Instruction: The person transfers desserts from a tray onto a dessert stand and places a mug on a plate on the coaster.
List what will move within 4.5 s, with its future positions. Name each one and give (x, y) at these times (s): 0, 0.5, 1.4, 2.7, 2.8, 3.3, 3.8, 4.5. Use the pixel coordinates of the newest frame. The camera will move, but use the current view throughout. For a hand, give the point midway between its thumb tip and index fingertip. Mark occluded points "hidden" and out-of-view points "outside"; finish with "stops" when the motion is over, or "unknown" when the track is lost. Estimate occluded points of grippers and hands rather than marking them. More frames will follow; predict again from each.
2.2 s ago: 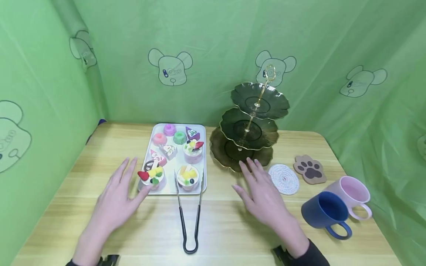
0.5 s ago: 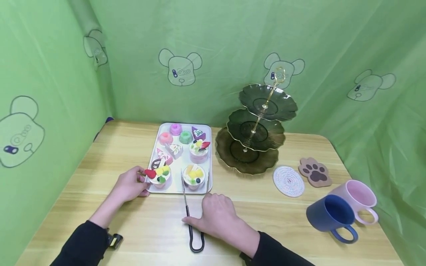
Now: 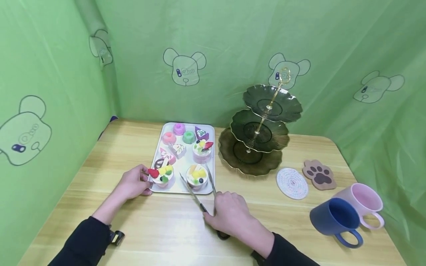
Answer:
metal tongs with black handle: (207, 201) (215, 197) (223, 193) (249, 186) (255, 186) (272, 187) (275, 181) (275, 169)
cupcake with yellow fruit and blueberry: (197, 177) (197, 177) (200, 176) (226, 166) (233, 165) (252, 165) (257, 160) (260, 154)
right hand: (213, 212) (222, 202) (227, 191) (250, 186) (256, 186) (273, 190) (276, 183) (278, 172)

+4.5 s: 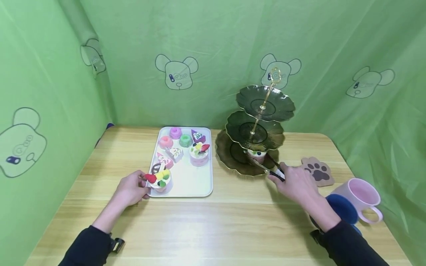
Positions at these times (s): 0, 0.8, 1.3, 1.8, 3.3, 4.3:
metal tongs with black handle: (272, 168) (273, 161) (276, 165) (277, 180) (214, 166) (224, 174)
right hand: (275, 171) (277, 164) (281, 170) (280, 183) (219, 173) (228, 177)

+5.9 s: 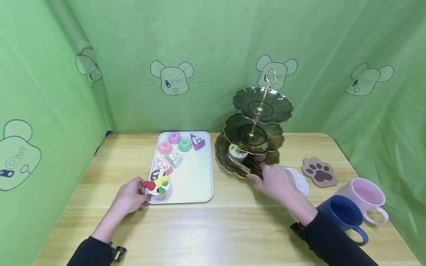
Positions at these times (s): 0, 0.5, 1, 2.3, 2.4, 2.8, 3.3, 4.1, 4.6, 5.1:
metal tongs with black handle: (251, 168) (248, 163) (250, 164) (201, 197) (196, 195) (183, 196) (182, 194) (187, 193) (208, 190) (238, 186)
cupcake with strawberry and chocolate decoration: (158, 186) (158, 186) (158, 186) (158, 186) (158, 186) (158, 186) (159, 186) (163, 185) (184, 178) (213, 170)
right hand: (257, 175) (253, 168) (256, 171) (207, 198) (202, 198) (189, 197) (188, 197) (192, 196) (212, 193) (239, 187)

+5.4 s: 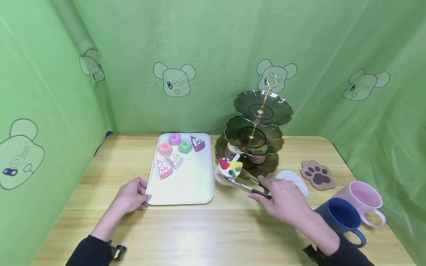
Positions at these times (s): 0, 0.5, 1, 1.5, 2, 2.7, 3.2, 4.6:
metal tongs with black handle: (253, 185) (266, 184) (268, 179) (268, 175) (269, 172) (281, 186) (246, 184) (210, 156)
cupcake with strawberry and chocolate decoration: (230, 169) (244, 167) (249, 163) stops
right hand: (254, 187) (267, 187) (272, 185) (272, 182) (271, 177) (282, 188) (249, 189) (213, 157)

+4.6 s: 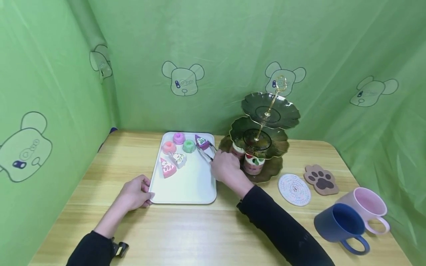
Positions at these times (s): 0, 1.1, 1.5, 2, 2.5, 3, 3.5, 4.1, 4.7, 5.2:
metal tongs with black handle: (214, 157) (224, 156) (253, 160) (295, 165) (295, 153) (287, 147) (289, 147) (294, 168) (233, 183) (214, 177)
purple cake slice: (202, 143) (205, 138) (229, 136) (269, 141) (274, 134) (269, 132) stops
right hand: (217, 158) (229, 163) (261, 168) (304, 179) (302, 164) (293, 156) (295, 155) (295, 178) (237, 186) (218, 182)

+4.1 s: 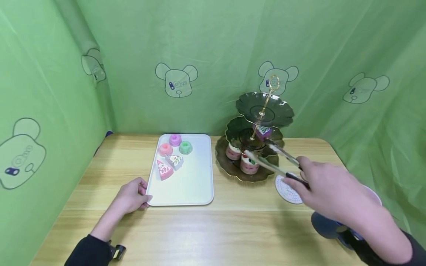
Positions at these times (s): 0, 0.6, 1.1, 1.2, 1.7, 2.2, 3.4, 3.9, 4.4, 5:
metal tongs with black handle: (289, 166) (229, 183) (211, 178) (208, 177) (197, 170) (194, 168) (233, 156) (262, 150) (263, 146) (264, 146)
pale white cake slice: (175, 161) (175, 161) (175, 161) (175, 161) (175, 161) (175, 159) (208, 138) (240, 132) (244, 131) (244, 132)
right hand: (290, 176) (234, 186) (215, 183) (212, 182) (202, 174) (199, 171) (238, 161) (267, 156) (269, 153) (268, 152)

